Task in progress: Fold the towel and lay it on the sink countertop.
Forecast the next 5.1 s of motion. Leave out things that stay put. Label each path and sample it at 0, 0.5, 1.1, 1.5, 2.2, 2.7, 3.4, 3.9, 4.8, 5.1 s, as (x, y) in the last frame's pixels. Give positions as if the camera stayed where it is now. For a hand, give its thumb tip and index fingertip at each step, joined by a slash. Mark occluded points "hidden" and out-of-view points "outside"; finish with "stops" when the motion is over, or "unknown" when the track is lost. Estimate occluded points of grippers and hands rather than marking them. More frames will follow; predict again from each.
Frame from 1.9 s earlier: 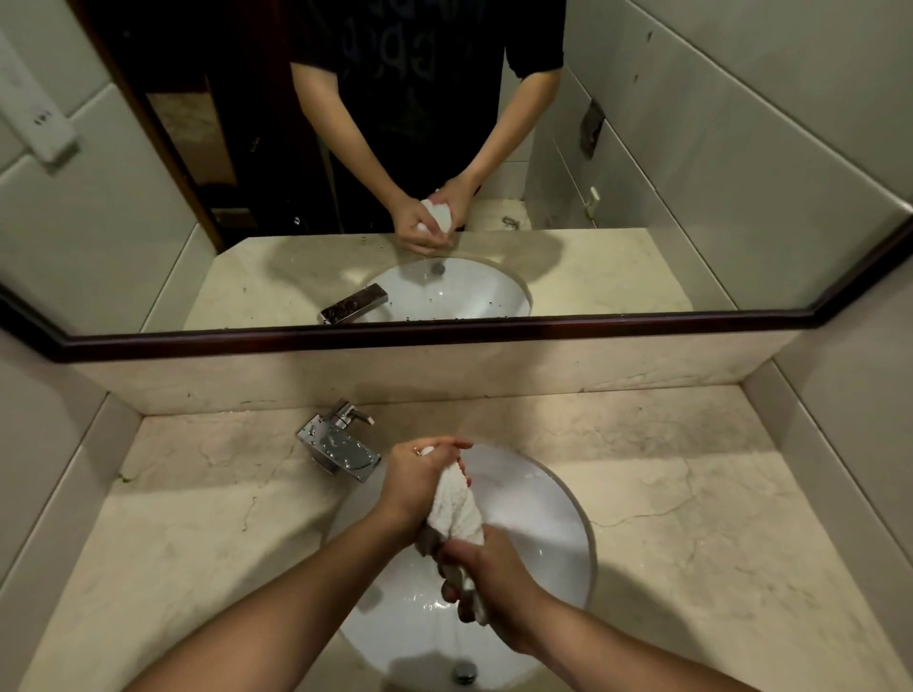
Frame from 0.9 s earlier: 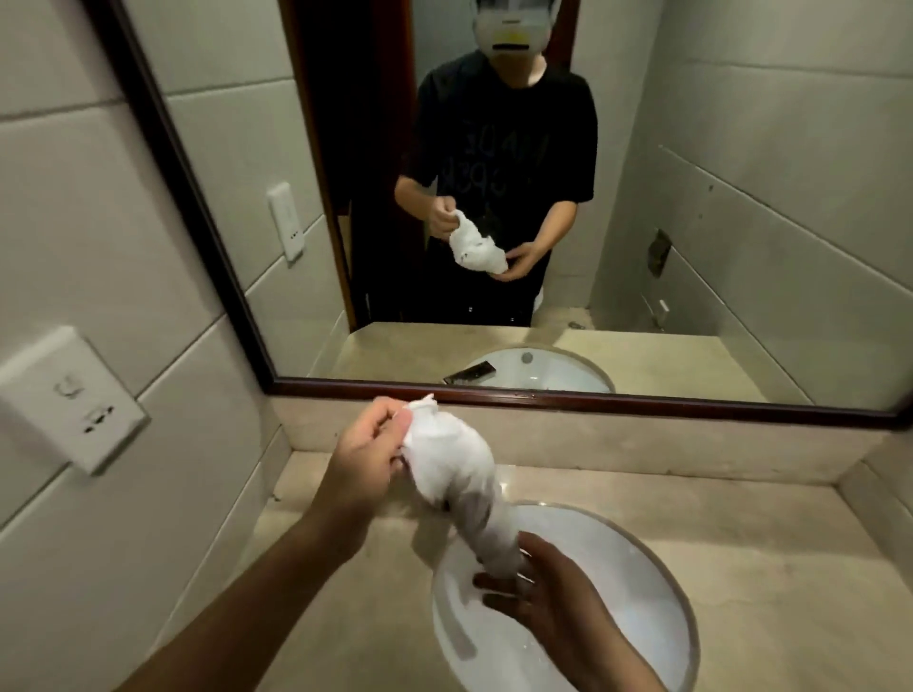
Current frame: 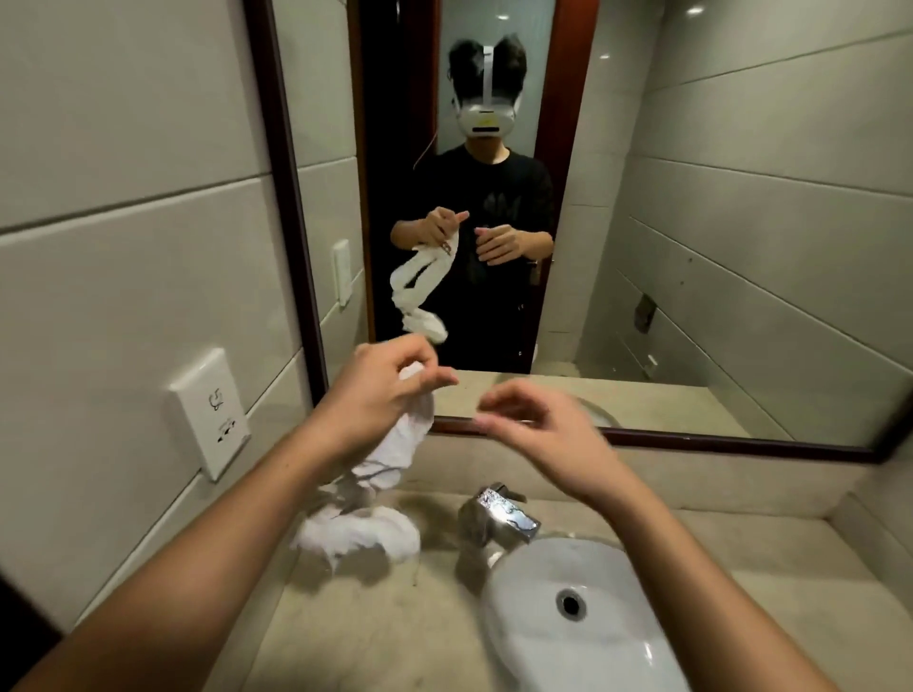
white towel: (382, 464) (408, 467) (454, 453) (465, 409) (442, 533) (445, 538) (434, 568) (428, 502) (393, 543) (404, 558)
left hand: (462, 369)/(435, 380) (455, 389)/(435, 361) (404, 438)/(405, 432) (347, 363)/(414, 352) (434, 465)/(443, 468) (395, 493)/(386, 497) (330, 484)/(345, 489) (272, 420)/(281, 427) (271, 409)/(284, 417) (256, 423)/(267, 432)
right hand: (475, 425)/(481, 421) (450, 396)/(453, 403) (531, 339)/(520, 353) (552, 314)/(541, 319) (456, 485)/(472, 472) (488, 480)/(479, 473) (559, 473)/(547, 451) (577, 454)/(566, 444) (563, 484)/(562, 499) (558, 516)/(567, 527)

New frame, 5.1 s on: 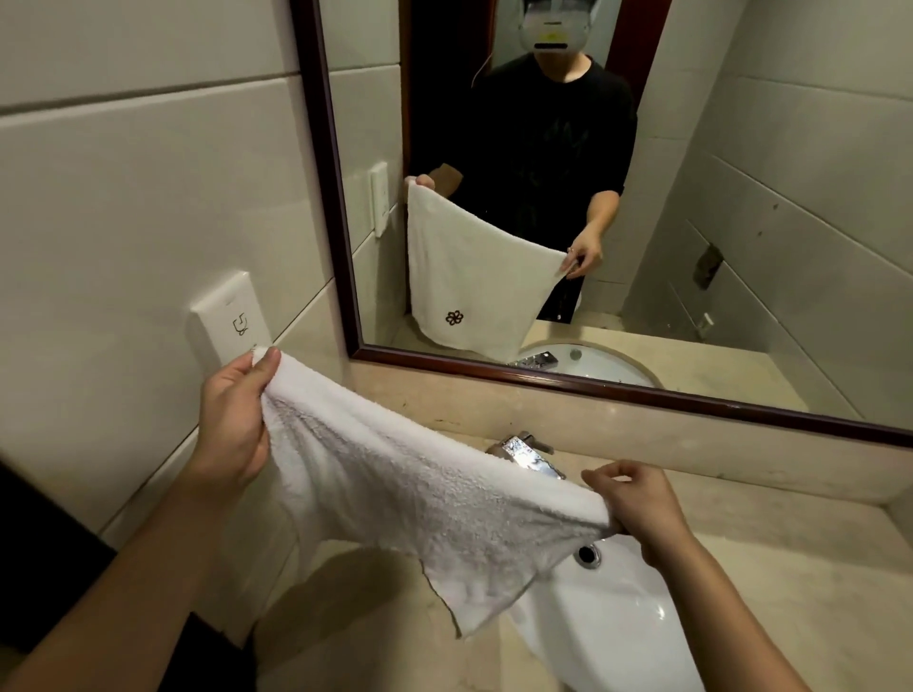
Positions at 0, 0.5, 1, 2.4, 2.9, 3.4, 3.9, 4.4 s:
white towel: (421, 499) (424, 491) (418, 598) (417, 458) (421, 460) (414, 464) (390, 544) (418, 462)
left hand: (277, 352)/(288, 362) (252, 370)/(262, 376) (276, 486)/(275, 510) (410, 439)/(387, 426) (423, 439)/(387, 424) (415, 460)/(405, 433) (390, 543)/(381, 514) (417, 454)/(405, 425)
right hand: (585, 474)/(593, 486) (640, 463)/(638, 427) (581, 605)/(580, 564) (432, 453)/(446, 434) (443, 443)/(480, 437) (426, 461)/(447, 441) (404, 546)/(428, 517) (436, 447)/(476, 437)

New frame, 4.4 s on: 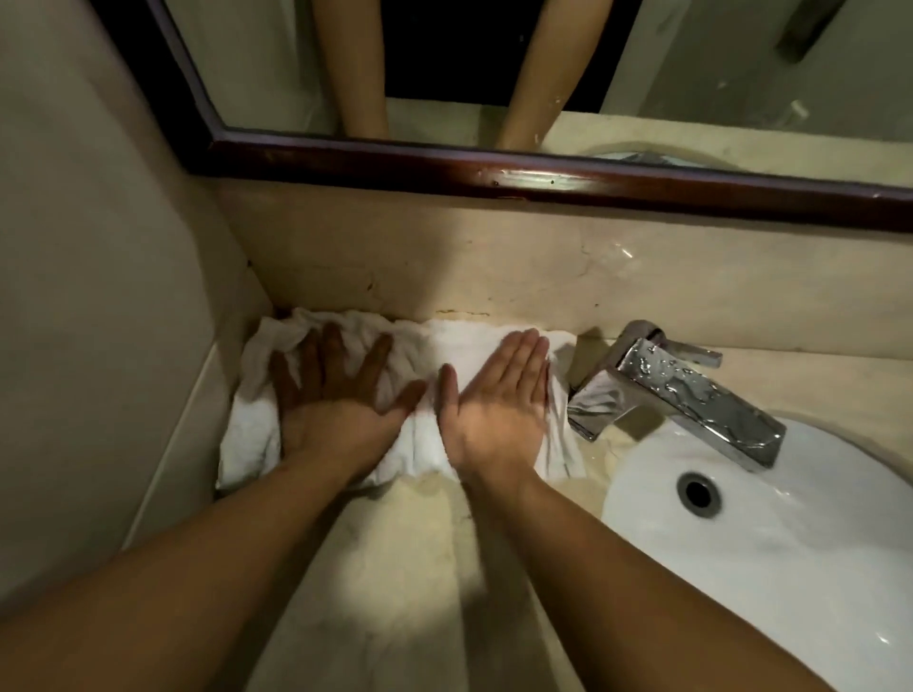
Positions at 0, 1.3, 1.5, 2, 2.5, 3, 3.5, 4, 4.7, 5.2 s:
white towel: (421, 399) (477, 497) (473, 486) outside outside outside outside outside outside outside
left hand: (418, 392)/(381, 326) (487, 492)/(455, 416) (481, 488)/(456, 410) outside/(362, 593) outside outside outside/(546, 654) outside/(599, 627) outside outside
right hand: (454, 366)/(527, 337) (554, 458)/(626, 427) (551, 465)/(622, 432) (471, 676)/(533, 597) outside outside outside outside outside outside

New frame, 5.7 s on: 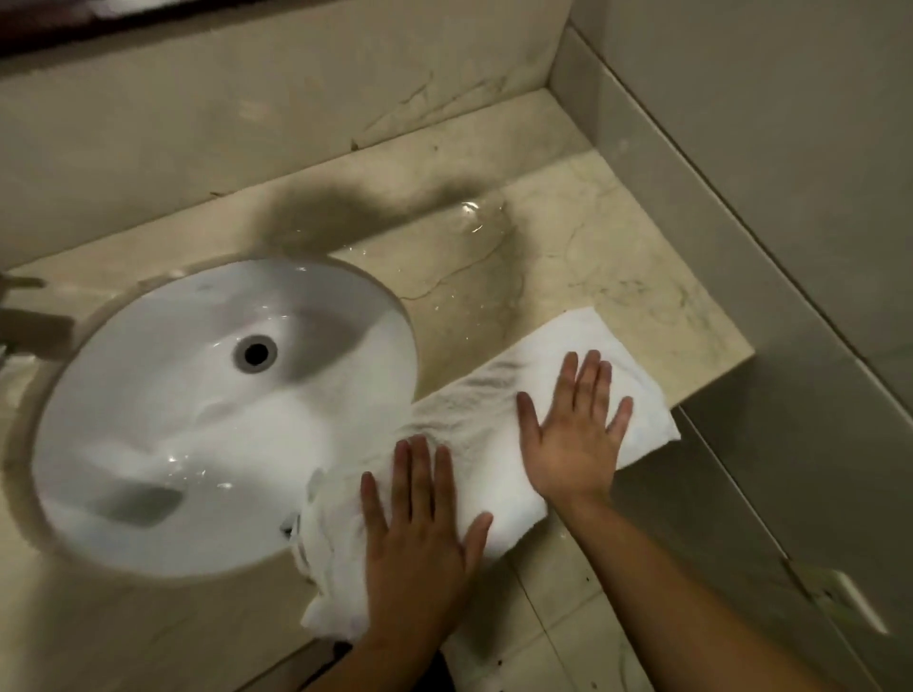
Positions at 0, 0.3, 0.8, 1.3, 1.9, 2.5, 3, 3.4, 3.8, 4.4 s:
white towel: (485, 457) (518, 432) (543, 319) (480, 199) (514, 237) (588, 344) (495, 198) (483, 175) (498, 205) (502, 214)
left hand: (482, 515)/(433, 454) (512, 474)/(465, 421) (536, 339)/(492, 288) (483, 195)/(441, 159) (507, 249)/(480, 200) (587, 360)/(547, 305) (502, 190)/(465, 152) (485, 175)/(445, 141) (500, 219)/(454, 189) (496, 236)/(520, 181)
right hand: (527, 394)/(578, 357) (560, 366)/(608, 330) (573, 255)/(610, 227) (506, 145)/(543, 113) (549, 206)/(585, 176) (624, 305)/(663, 259) (524, 152)/(550, 114) (513, 143)/(536, 108) (538, 171)/(553, 142) (507, 221)/(550, 189)

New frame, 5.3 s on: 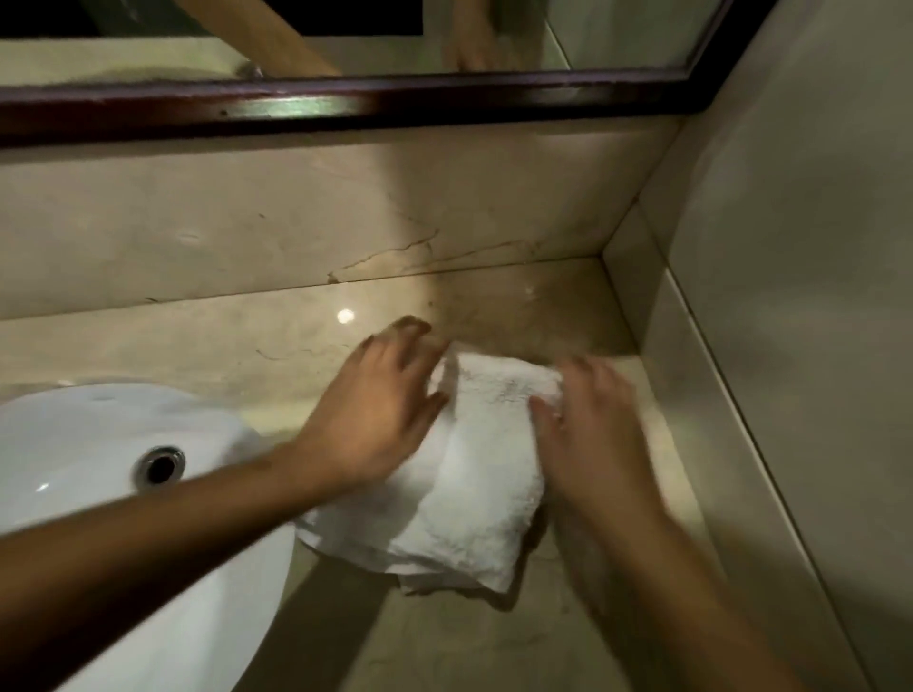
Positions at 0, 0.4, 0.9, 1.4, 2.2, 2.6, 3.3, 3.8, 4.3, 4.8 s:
white towel: (456, 471) (508, 472) (546, 358) (407, 366) (54, 401) (17, 407) (395, 368) (533, 350) (594, 566) (499, 452)
left hand: (448, 395)/(443, 337) (513, 443)/(504, 383) (552, 333)/(534, 286) (401, 339)/(377, 294) outside outside (383, 330)/(360, 282) (534, 325)/(507, 278) (617, 556)/(568, 473) (500, 426)/(458, 365)
right hand: (534, 397)/(559, 354) (539, 449)/(558, 401) (566, 334)/(594, 297) (413, 333)/(429, 287) (66, 384)/(86, 337) (27, 384)/(33, 326) (416, 337)/(428, 294) (562, 329)/(573, 305) (641, 552)/(648, 487) (523, 423)/(537, 376)

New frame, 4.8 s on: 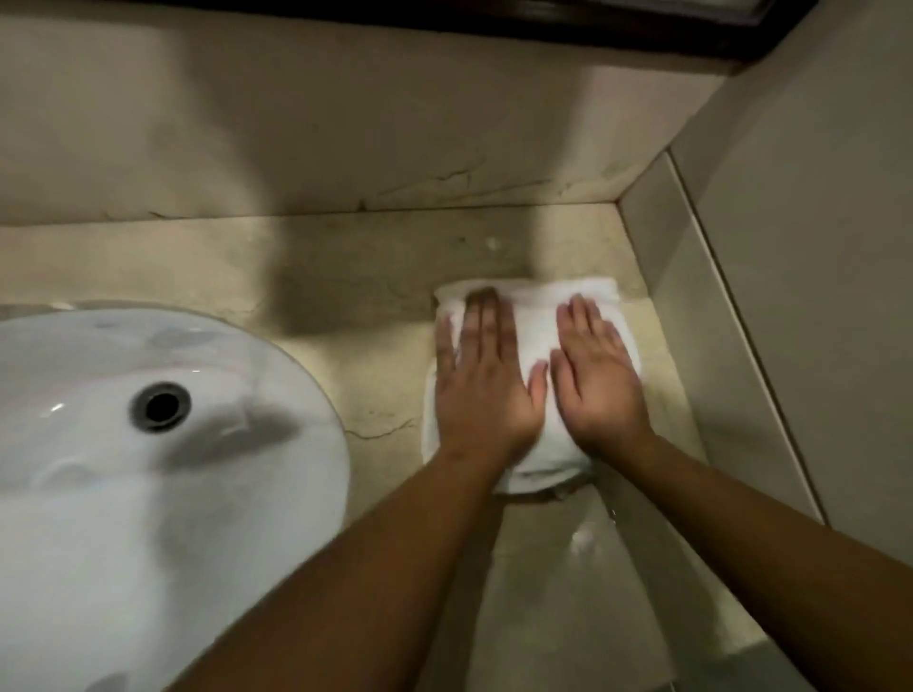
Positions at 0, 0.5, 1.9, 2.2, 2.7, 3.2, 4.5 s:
white towel: (534, 382) (437, 298) outside outside outside outside (357, 659)
left hand: (540, 358)/(496, 300) (435, 276)/(394, 222) outside outside outside outside (349, 672)/(294, 607)
right hand: (559, 355)/(564, 313) (452, 271)/(455, 217) outside outside outside outside outside/(389, 601)

